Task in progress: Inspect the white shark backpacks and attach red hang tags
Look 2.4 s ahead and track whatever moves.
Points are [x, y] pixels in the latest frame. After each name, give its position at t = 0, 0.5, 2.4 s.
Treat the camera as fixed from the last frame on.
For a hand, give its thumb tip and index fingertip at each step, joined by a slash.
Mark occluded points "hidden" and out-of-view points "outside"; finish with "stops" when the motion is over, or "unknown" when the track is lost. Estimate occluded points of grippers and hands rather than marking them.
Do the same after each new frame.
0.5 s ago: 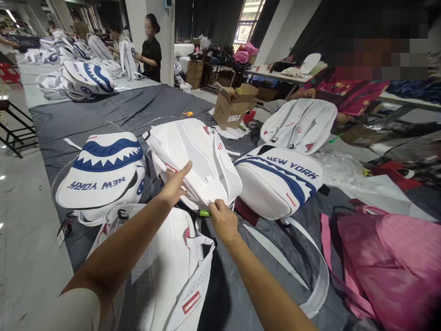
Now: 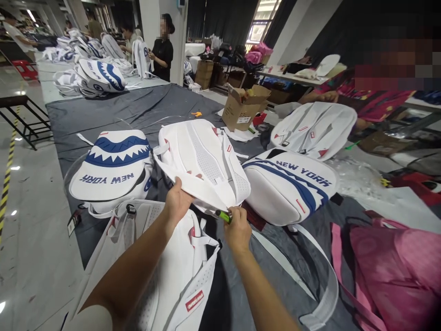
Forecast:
small green thread snips: [224, 216] [231, 225] [240, 228]
left hand: [180, 176]/[191, 172] [189, 175]/[210, 174] unknown
right hand: [231, 217]/[228, 210] [232, 223]/[232, 217] [227, 218]/[227, 222]

